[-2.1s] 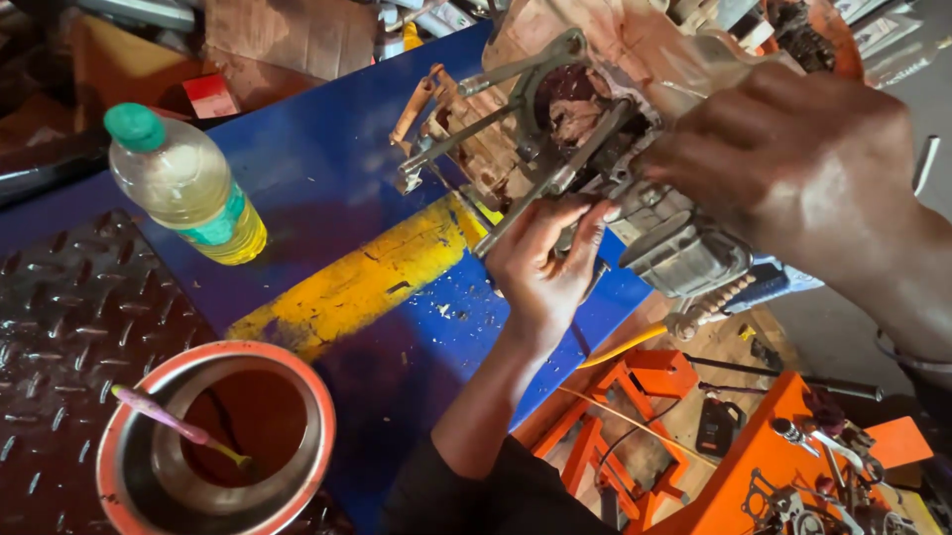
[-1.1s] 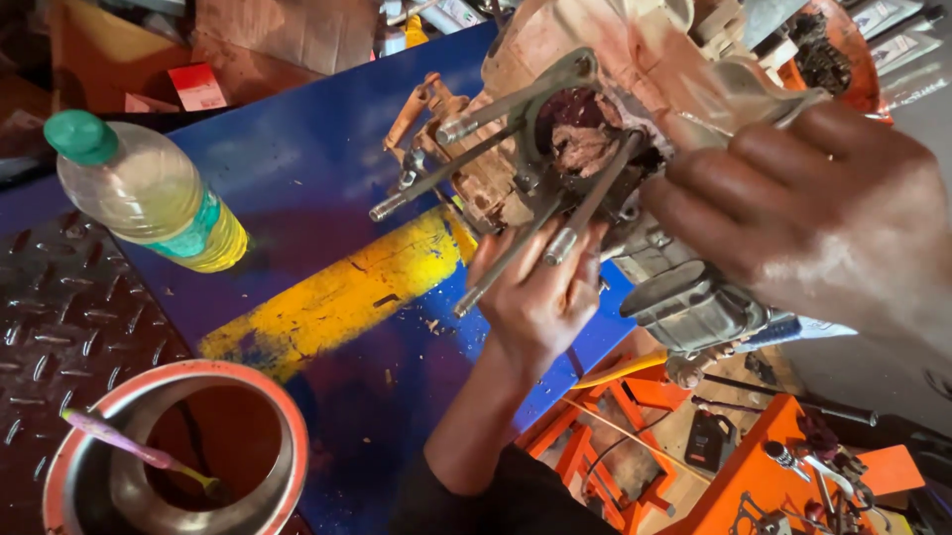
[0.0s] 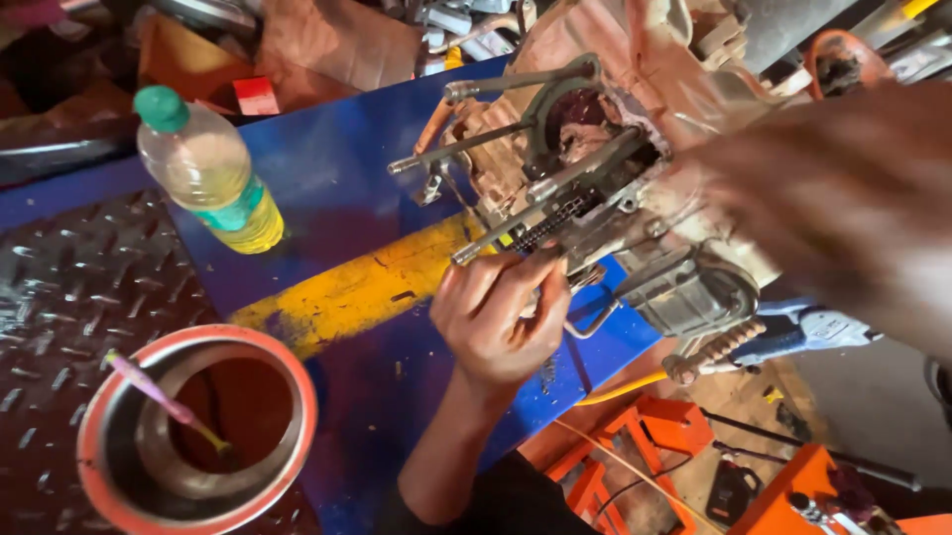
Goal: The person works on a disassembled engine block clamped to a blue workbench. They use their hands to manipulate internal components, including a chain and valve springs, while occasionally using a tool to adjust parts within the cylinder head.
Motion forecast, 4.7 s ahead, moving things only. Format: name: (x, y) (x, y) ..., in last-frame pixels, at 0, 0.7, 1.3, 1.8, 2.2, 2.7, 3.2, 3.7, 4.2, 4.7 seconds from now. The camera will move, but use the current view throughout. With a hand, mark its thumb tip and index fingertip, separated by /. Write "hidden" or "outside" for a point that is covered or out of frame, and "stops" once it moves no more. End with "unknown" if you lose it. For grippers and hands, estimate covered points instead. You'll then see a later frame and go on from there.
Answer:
flat metal scraper blade: hidden (606, 294) (636, 250) stops
left hand: (554, 259)/(553, 250) (571, 336)/(579, 308) (657, 252)/(645, 227) (649, 256)/(622, 234) (651, 261)/(638, 244) (646, 260)/(635, 242) (645, 256)/(633, 242) (634, 259)/(623, 242) (646, 253)/(640, 233) (644, 259)/(632, 248)
right hand: (732, 210)/(689, 160) (584, 324)/(572, 293) (615, 284)/(625, 270) (610, 287)/(621, 272) (608, 287)/(635, 270) (610, 290)/(634, 264) (609, 307)/(612, 301) (608, 291)/(618, 267) (601, 300)/(606, 283) (617, 299)/(630, 271)

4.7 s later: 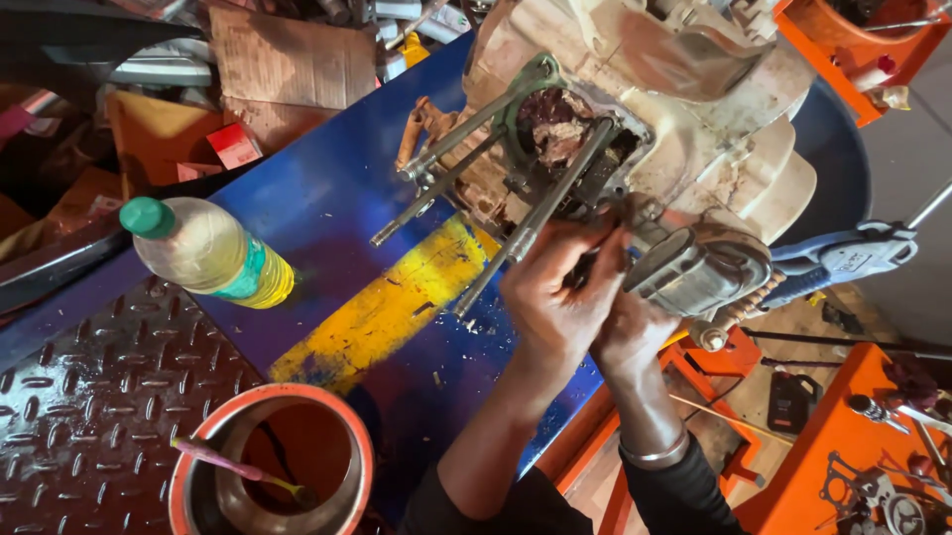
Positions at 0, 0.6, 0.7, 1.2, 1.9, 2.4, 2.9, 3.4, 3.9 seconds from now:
flat metal scraper blade: (614, 217) (608, 224) (599, 231) (587, 343) (610, 230) (612, 216) (616, 206) (610, 202) (596, 258)
left hand: (621, 236)/(607, 226) (608, 242)/(594, 228) (592, 252)/(578, 239) (580, 359)/(577, 343) (628, 266)/(592, 229) (635, 226)/(490, 175) (637, 215)/(498, 166) (636, 211)/(507, 166) (621, 277)/(582, 250)
right hand: (608, 274)/(617, 243) (596, 282)/(604, 257) (585, 296)/(594, 280) (588, 353)/(596, 334) (593, 280)/(594, 274) (578, 276)/(618, 234) (582, 277)/(600, 248) (585, 273)/(596, 256) (596, 309)/(603, 308)

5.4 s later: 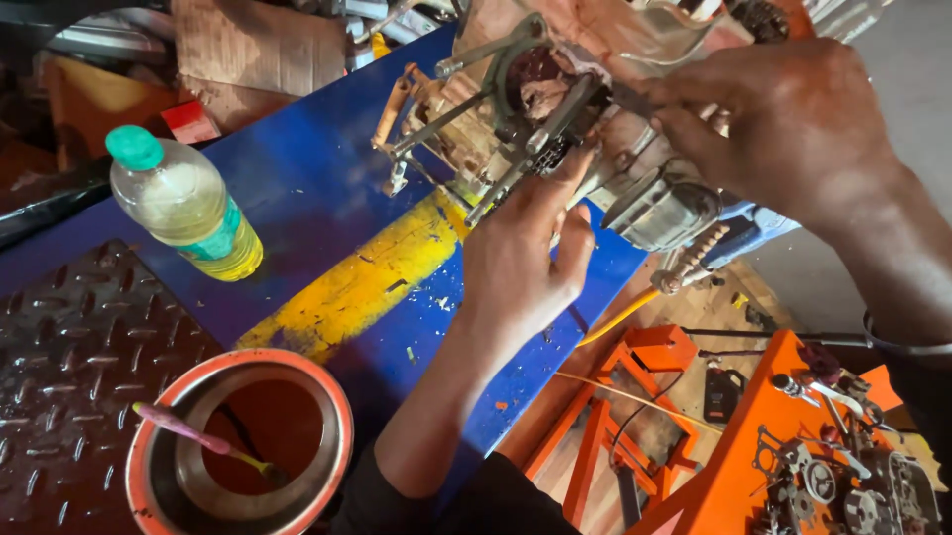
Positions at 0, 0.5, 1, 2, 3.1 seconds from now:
left hand: (576, 217)/(588, 147) (567, 223)/(568, 170) (444, 63)/(488, 57) (452, 54)/(479, 76) (463, 69)/(486, 96)
right hand: (667, 116)/(660, 95) (657, 117)/(649, 91) (661, 119)/(654, 97) (661, 134)/(652, 118) (670, 133)/(668, 119)

